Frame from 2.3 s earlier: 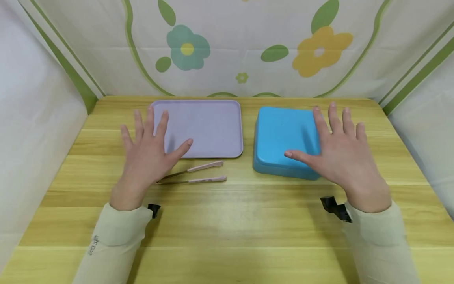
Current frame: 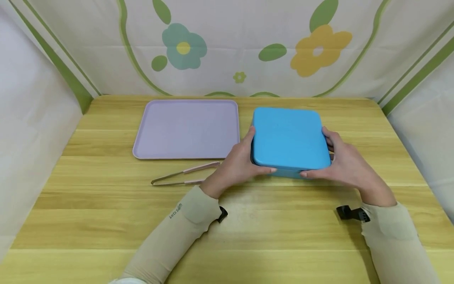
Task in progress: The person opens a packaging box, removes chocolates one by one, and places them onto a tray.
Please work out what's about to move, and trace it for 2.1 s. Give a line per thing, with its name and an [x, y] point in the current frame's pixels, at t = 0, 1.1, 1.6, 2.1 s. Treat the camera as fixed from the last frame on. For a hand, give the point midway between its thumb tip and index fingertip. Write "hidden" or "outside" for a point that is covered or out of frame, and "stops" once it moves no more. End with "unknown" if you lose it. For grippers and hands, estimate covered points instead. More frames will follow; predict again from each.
left hand: [265, 146] [265, 152] [267, 152] [265, 136]
right hand: [316, 149] [315, 154] [318, 154] [324, 136]

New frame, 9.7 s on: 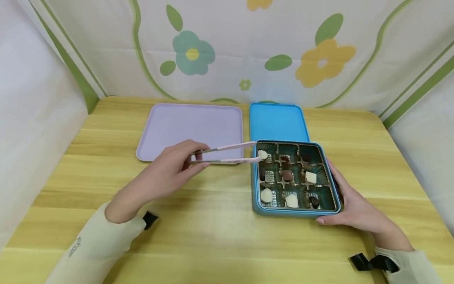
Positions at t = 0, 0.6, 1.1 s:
pink-tipped metal tongs: [221, 155] [243, 149] [249, 150]
left hand: [209, 161] [236, 152] [244, 154]

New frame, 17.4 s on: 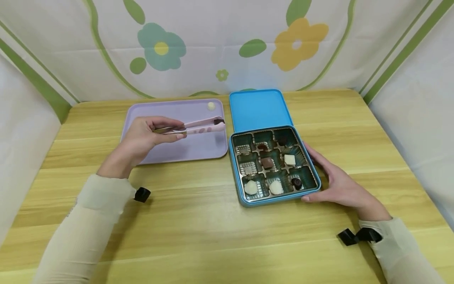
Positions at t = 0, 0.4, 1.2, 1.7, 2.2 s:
dark chocolate piece: [219, 121] [212, 120] stops

